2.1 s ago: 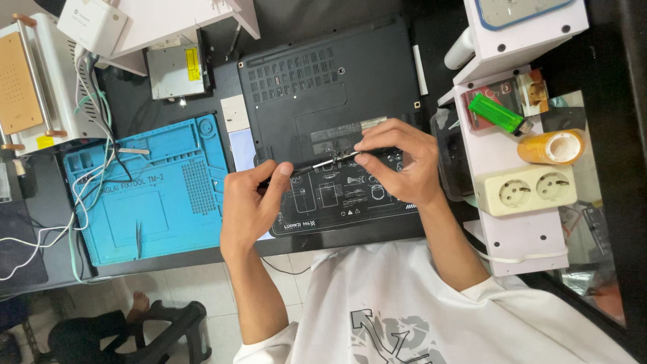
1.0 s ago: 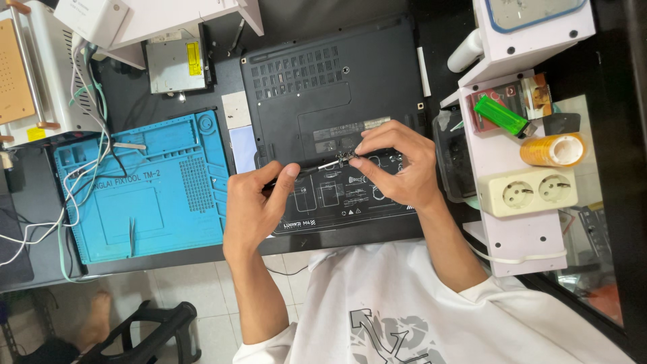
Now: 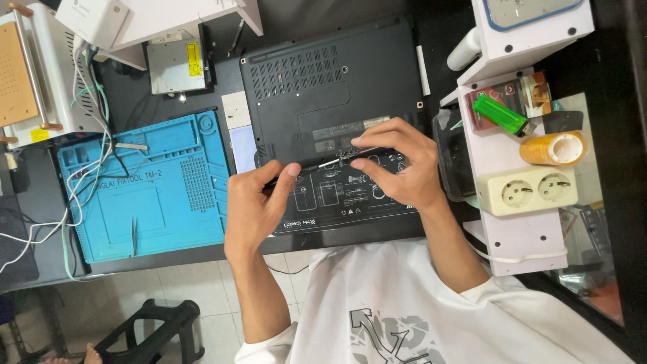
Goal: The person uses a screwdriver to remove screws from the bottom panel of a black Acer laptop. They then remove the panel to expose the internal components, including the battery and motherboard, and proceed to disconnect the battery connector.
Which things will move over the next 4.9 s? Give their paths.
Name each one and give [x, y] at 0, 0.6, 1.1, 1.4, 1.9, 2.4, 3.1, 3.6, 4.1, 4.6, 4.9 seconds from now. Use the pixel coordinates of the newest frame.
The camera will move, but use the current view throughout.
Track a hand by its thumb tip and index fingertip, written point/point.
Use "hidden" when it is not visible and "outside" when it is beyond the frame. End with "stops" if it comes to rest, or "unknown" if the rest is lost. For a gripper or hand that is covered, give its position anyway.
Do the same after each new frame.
left hand: [296, 165]/[283, 187] [298, 167]/[283, 190] [302, 171]/[287, 185] [307, 169]/[290, 182] [313, 166]/[294, 181] [311, 165]/[295, 178] [318, 173]/[301, 173] [318, 175]/[302, 174] [320, 178]/[303, 178] [318, 177]/[301, 177] [300, 172]/[289, 170]
right hand: [353, 162]/[360, 142] [357, 157]/[361, 149] [356, 161]/[357, 145] [358, 157]/[359, 149] [358, 151]/[361, 143] [354, 157]/[356, 144] [350, 164]/[353, 151] [356, 150]/[360, 143] [348, 163]/[355, 151] [357, 158]/[357, 151] [404, 122]/[401, 121]

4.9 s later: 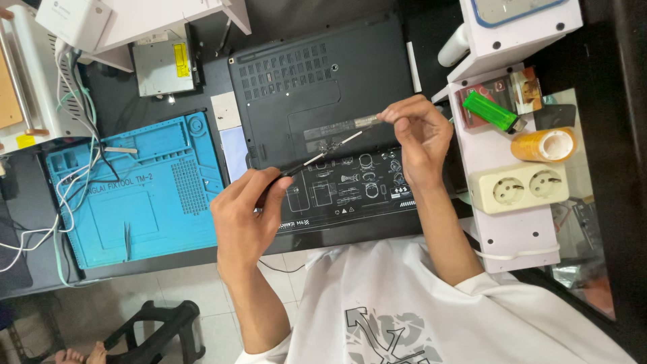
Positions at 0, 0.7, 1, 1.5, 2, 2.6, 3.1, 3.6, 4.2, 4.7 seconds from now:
black-handled screwdriver: [300, 166] [313, 157] [312, 151] [299, 87] [309, 78] [319, 69] [327, 66] [298, 67] [271, 113] [273, 137]
left hand: [290, 175]/[279, 173] [301, 168]/[288, 166] [301, 160]/[290, 163] [297, 89]/[280, 98] [306, 81]/[296, 80] [302, 62]/[301, 58] [311, 61]/[311, 56] [292, 58]/[279, 57] [251, 112]/[245, 123] [255, 140]/[252, 146]
right hand: [395, 119]/[392, 117] [387, 122]/[382, 119] [375, 116]/[369, 114] [329, 133]/[328, 110] [328, 132]/[326, 111] [327, 130]/[326, 108] [327, 129]/[326, 108] [329, 128]/[331, 104] [331, 78]/[334, 79] [337, 76]/[335, 77]

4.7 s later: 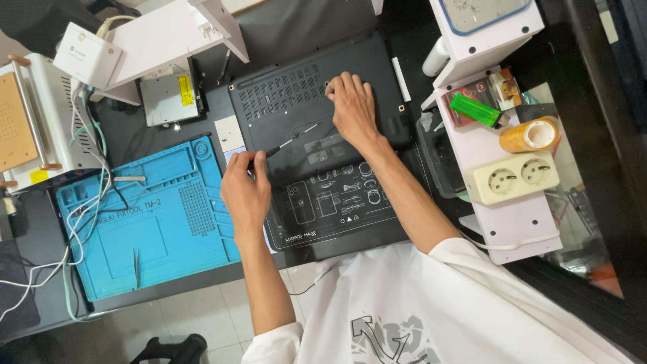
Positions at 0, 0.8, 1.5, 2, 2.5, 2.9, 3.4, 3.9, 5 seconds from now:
black-handled screwdriver: [277, 149] [304, 166] [310, 175] [312, 174] [311, 172] [313, 173] [315, 173] [317, 173] [313, 145]
left hand: [261, 152]/[258, 159] [284, 166]/[284, 178] [295, 181]/[289, 184] [301, 182]/[289, 182] [301, 178]/[286, 178] [305, 180]/[290, 177] [306, 181]/[292, 178] [307, 180]/[294, 179] [301, 154]/[292, 150]
right hand: [333, 94]/[331, 95] [345, 140]/[339, 139] [352, 160]/[350, 147] [354, 154]/[352, 146] [350, 156]/[348, 145] [352, 152]/[350, 146] [354, 149]/[355, 144] [361, 148]/[364, 145] [358, 128]/[359, 126]

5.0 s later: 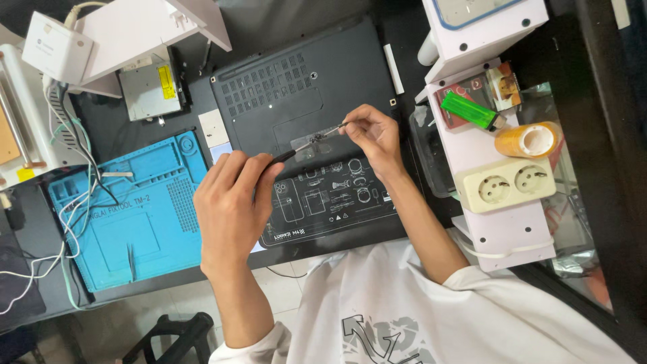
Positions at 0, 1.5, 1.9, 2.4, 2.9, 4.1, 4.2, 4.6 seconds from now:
black-handled screwdriver: [290, 154] outside outside [411, 6] [390, 23] [196, 202] [193, 207] [177, 210]
left hand: [278, 163]/[267, 160] [299, 87]/[302, 80] [291, 76]/[281, 73] [285, 81]/[286, 74] [291, 72]/[287, 70] [233, 204]/[232, 210] [236, 205]/[235, 212] [239, 201]/[227, 199]
right hand: [345, 126]/[347, 124] [320, 134]/[315, 115] [319, 133]/[316, 115] [321, 132]/[317, 114] [321, 132]/[317, 116] [360, 130]/[368, 111] [363, 131]/[379, 105] [386, 118]/[394, 99]

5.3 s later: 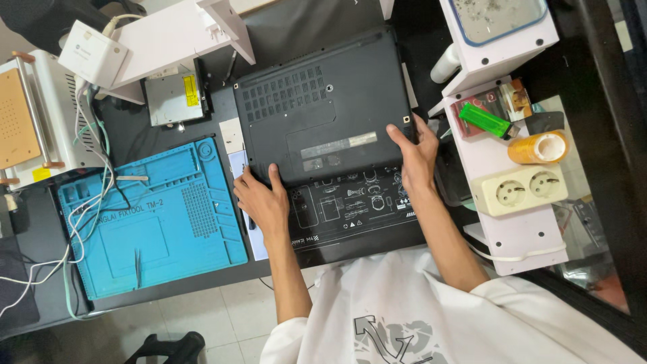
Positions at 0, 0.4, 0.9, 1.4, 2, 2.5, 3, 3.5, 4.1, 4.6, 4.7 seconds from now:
black Acer laptop: [326, 109] [319, 111] [275, 161] [163, 217] [258, 179] [335, 145] [331, 146] [324, 126] [321, 94] stops
left hand: [274, 168]/[247, 169] [321, 171]/[273, 138] [314, 187]/[244, 131] [172, 290]/[134, 288] [171, 228]/[170, 217] [259, 159]/[245, 148] [268, 155]/[240, 145] [266, 139]/[238, 128] [264, 103]/[233, 94] [262, 102]/[234, 91] [257, 101]/[234, 91]
right hand: [394, 128]/[405, 107] [356, 181]/[381, 124] [287, 278]/[304, 225] [251, 177]/[266, 126] [346, 141]/[362, 117] [408, 136]/[419, 116] [417, 119]/[422, 109] [396, 118]/[417, 90] [385, 84]/[408, 54] [384, 85]/[413, 44] [382, 85]/[415, 45]

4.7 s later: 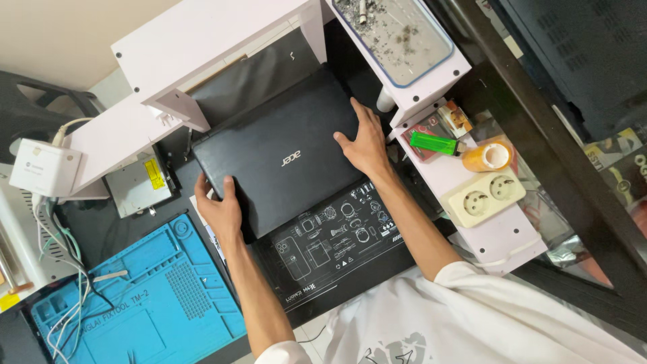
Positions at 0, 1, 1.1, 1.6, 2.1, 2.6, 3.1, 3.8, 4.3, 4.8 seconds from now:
black Acer laptop: [285, 153] [254, 258] [254, 263] [287, 232] [572, 106] outside outside outside outside outside
left hand: [228, 177]/[205, 172] [135, 322]/[146, 297] [117, 340]/[145, 300] outside/[138, 293] [338, 13]/outside outside outside outside outside outside/[630, 48]
right hand: [337, 136]/[355, 98] [329, 196]/[326, 169] [338, 197]/[331, 173] [459, 204]/[449, 166] outside outside outside outside outside outside

